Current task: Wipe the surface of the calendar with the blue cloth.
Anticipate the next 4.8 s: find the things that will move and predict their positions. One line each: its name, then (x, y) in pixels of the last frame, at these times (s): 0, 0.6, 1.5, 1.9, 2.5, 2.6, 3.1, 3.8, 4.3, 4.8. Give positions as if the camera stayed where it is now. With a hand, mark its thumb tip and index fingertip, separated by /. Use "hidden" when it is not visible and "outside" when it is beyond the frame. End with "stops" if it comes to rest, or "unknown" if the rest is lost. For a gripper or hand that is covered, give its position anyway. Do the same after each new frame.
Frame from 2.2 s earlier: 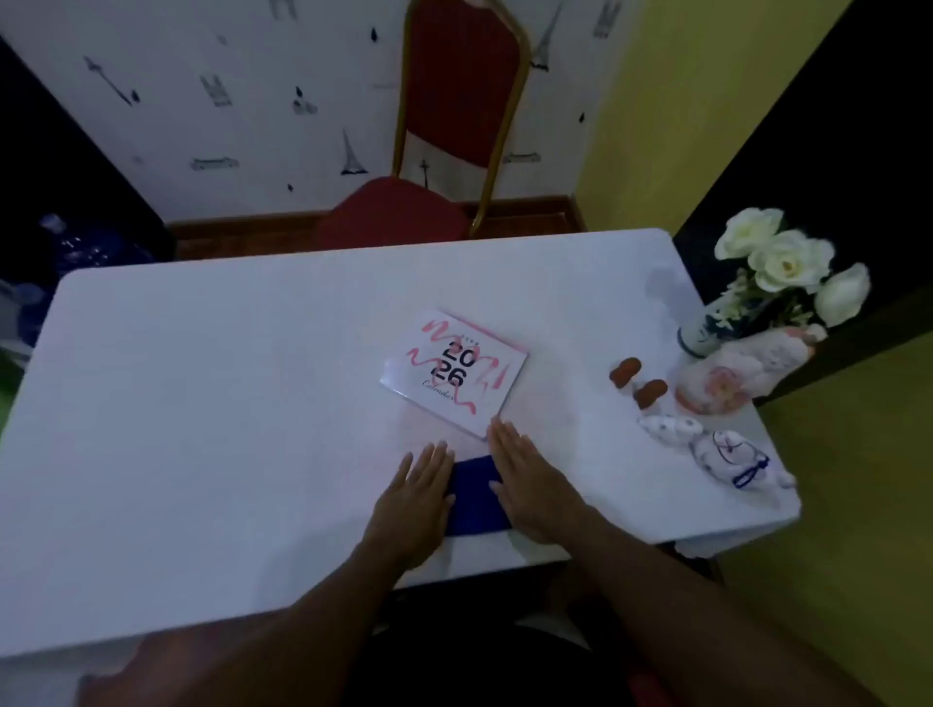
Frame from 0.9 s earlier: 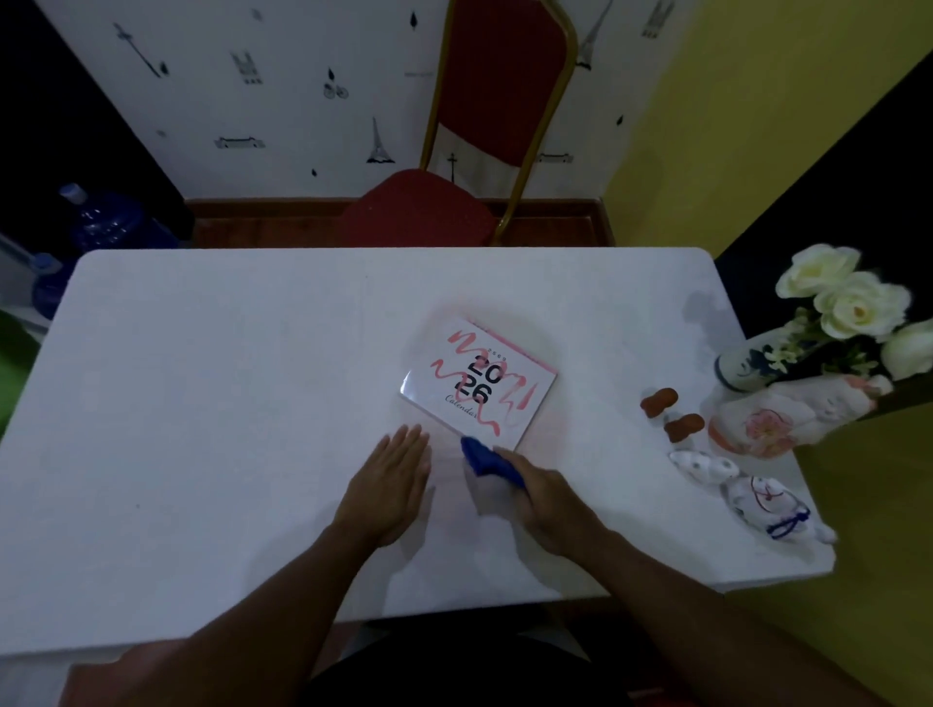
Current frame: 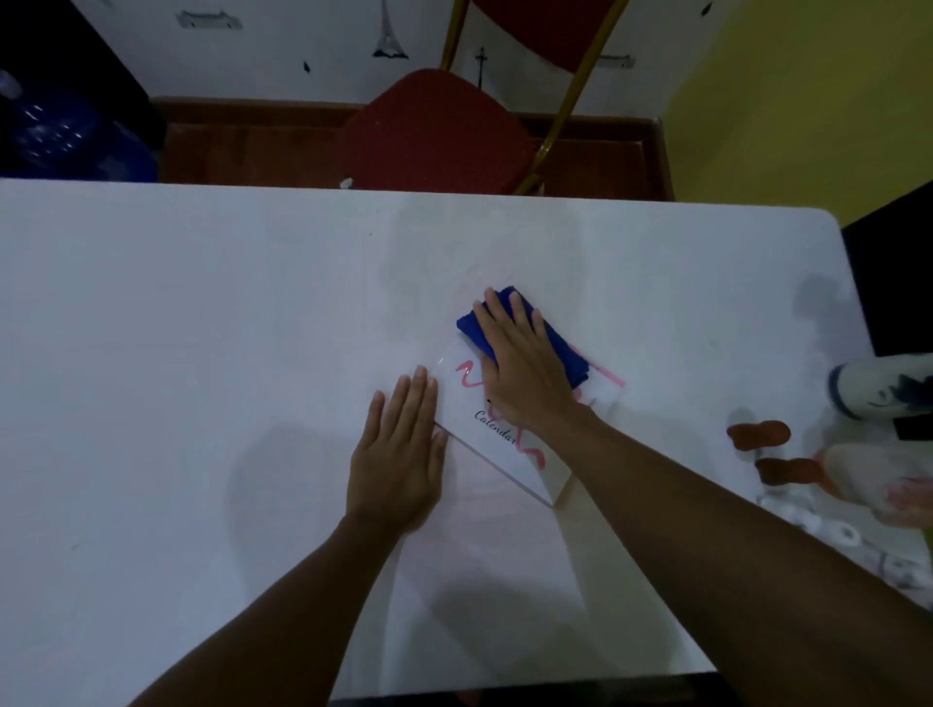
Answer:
folded blue cloth: (522, 343) (523, 389) (506, 376) (524, 365) (517, 408) (499, 387) (555, 400) (573, 398) (609, 413) (608, 419)
right hand: (486, 351)/(486, 303) (487, 408)/(478, 360) (472, 400)/(460, 354) (487, 366)/(484, 326) (487, 425)/(460, 391) (471, 409)/(448, 372) (526, 415)/(513, 369) (534, 408)/(536, 363) (571, 425)/(575, 380) (577, 430)/(578, 383)

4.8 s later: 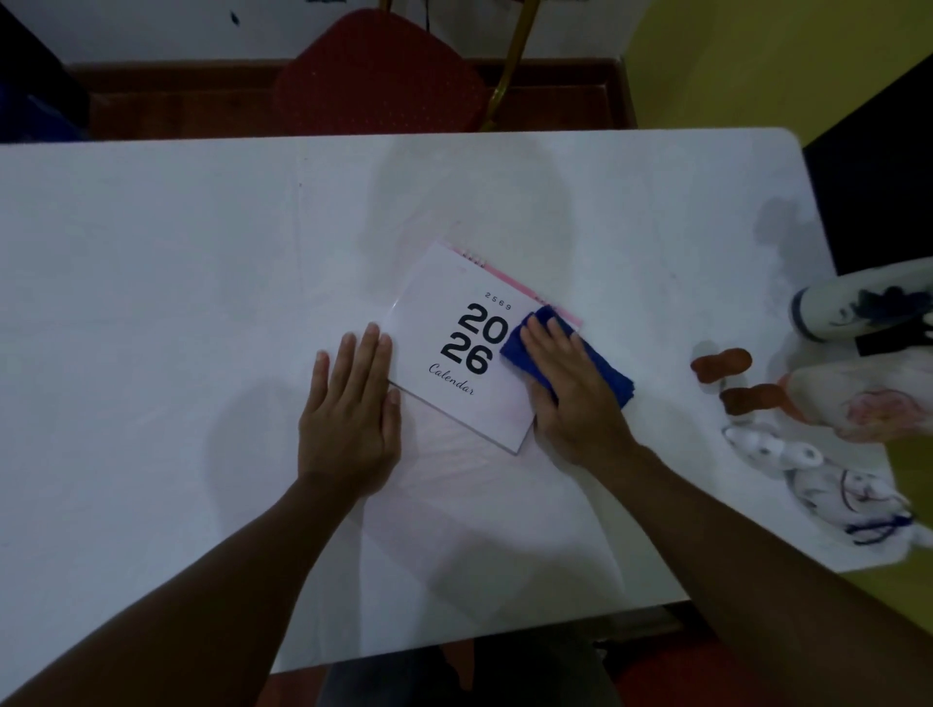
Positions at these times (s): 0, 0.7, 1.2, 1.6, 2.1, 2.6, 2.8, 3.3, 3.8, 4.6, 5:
folded blue cloth: (567, 361) (549, 344) (499, 313) (473, 302) (477, 412) (481, 365) (466, 332) (485, 386) (453, 307) (454, 294) (555, 370)
right hand: (536, 376)/(535, 328) (514, 361)/(506, 316) (468, 331)/(462, 286) (443, 315)/(436, 271) (478, 426)/(456, 401) (466, 381)/(460, 329) (436, 344)/(426, 299) (461, 394)/(438, 353) (426, 311)/(415, 268) (428, 307)/(419, 261) (528, 370)/(533, 323)

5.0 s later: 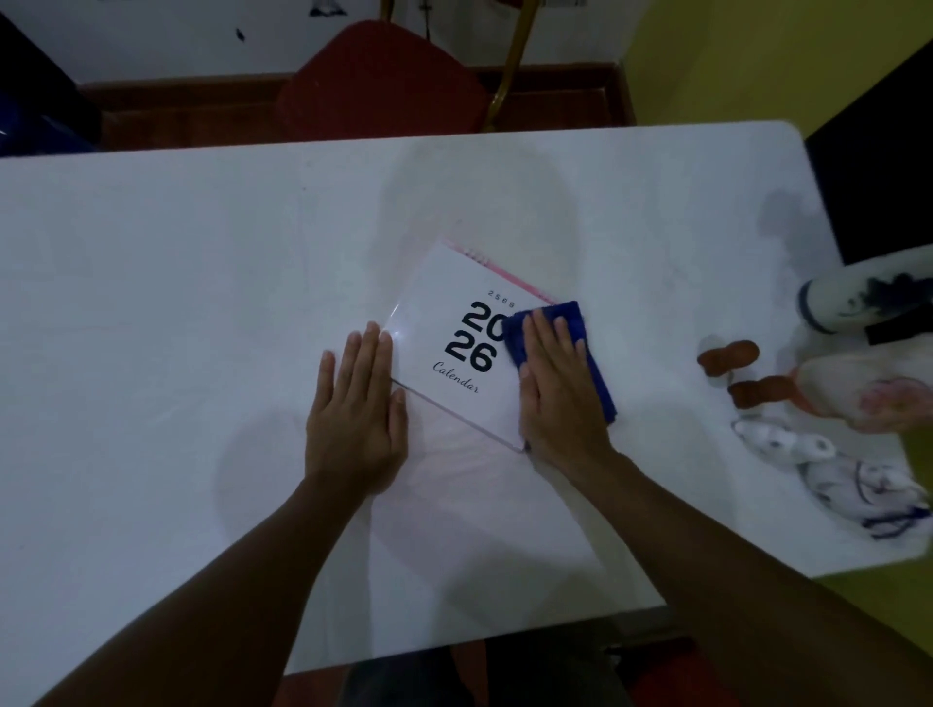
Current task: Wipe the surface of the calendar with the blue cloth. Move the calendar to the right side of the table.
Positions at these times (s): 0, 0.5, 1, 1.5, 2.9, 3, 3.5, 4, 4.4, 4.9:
folded blue cloth: (560, 366) (562, 367) (553, 377) (573, 369) (517, 351) (510, 316) (500, 447) (507, 484) (510, 535) (509, 526)
left hand: (392, 389)/(376, 336) (390, 391)/(373, 337) (391, 390)/(374, 336) (392, 390)/(375, 335) (393, 388)/(376, 335) (394, 390)/(376, 338) (449, 419)/(463, 356) (472, 457)/(482, 437) (491, 617)/(481, 515) (463, 533)/(463, 472)
right hand: (533, 367)/(537, 319) (529, 382)/(524, 336) (533, 392)/(517, 347) (551, 385)/(532, 345) (499, 360)/(470, 323) (487, 329)/(467, 287) (512, 439)/(502, 396) (534, 463)/(521, 443) (540, 605)/(517, 550) (535, 537)/(526, 484)

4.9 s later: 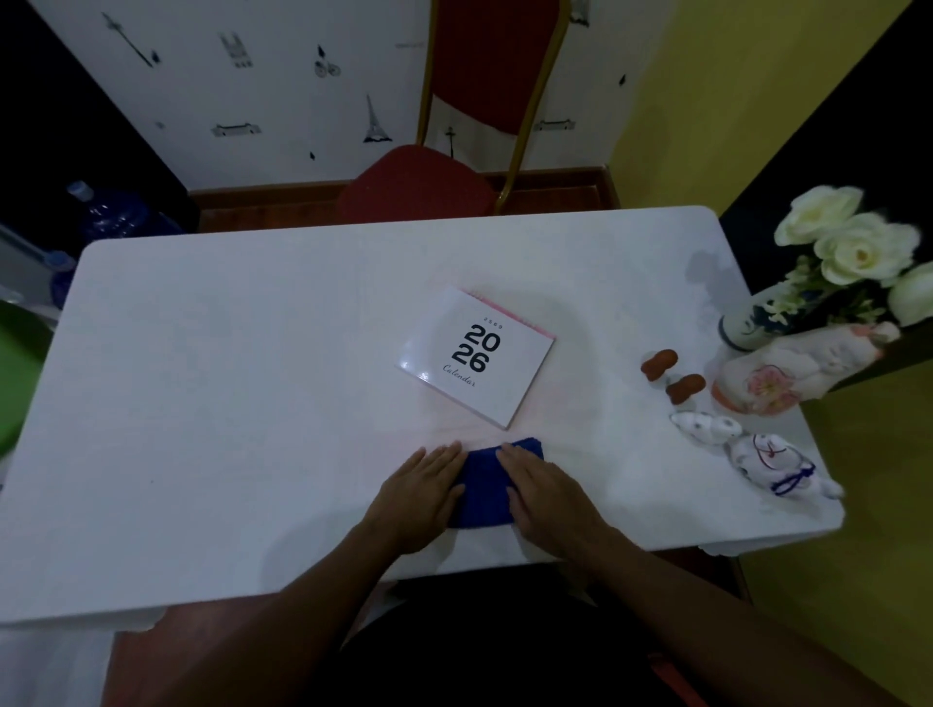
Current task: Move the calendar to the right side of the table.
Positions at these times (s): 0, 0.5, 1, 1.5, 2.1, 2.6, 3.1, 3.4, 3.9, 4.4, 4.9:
white 2026 desk calendar: (477, 357) (477, 357) (484, 355) (493, 332) (488, 337) (489, 348) (489, 350) (489, 350) (489, 350) (488, 345) (505, 329)
left hand: (459, 477)/(462, 441) (440, 366)/(416, 332) (444, 347)/(421, 323) (434, 337)/(419, 310) (440, 350)/(442, 313) (440, 373)/(440, 343) (422, 398)/(421, 350) (422, 396)/(420, 356) (419, 406)/(417, 357) (441, 372)/(428, 311) (480, 358)/(464, 292)
right hand: (512, 485)/(507, 448) (528, 393)/(527, 387) (531, 393)/(521, 377) (534, 359)/(557, 338) (535, 358)/(544, 332) (543, 364)/(537, 357) (550, 381)/(540, 355) (549, 386)/(541, 357) (547, 388)/(538, 352) (550, 373)/(552, 321) (559, 361)/(554, 318)

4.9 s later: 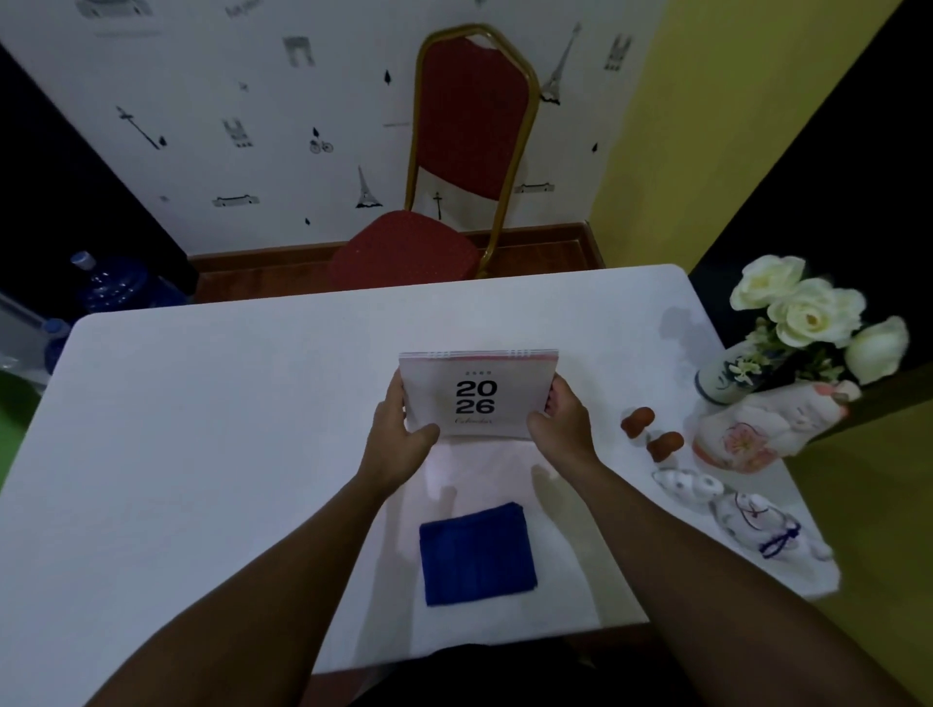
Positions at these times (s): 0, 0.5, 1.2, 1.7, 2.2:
white 2026 desk calendar: (478, 395) (597, 346) (634, 354) (644, 357) (651, 360)
left hand: (454, 426)/(434, 363) (550, 360)/(544, 304) (565, 360)/(564, 314) (584, 364)/(583, 319) (593, 365)/(591, 320)
right hand: (534, 424)/(529, 381) (655, 400)/(649, 344) (672, 407)/(690, 370) (671, 414)/(696, 378) (682, 416)/(700, 385)

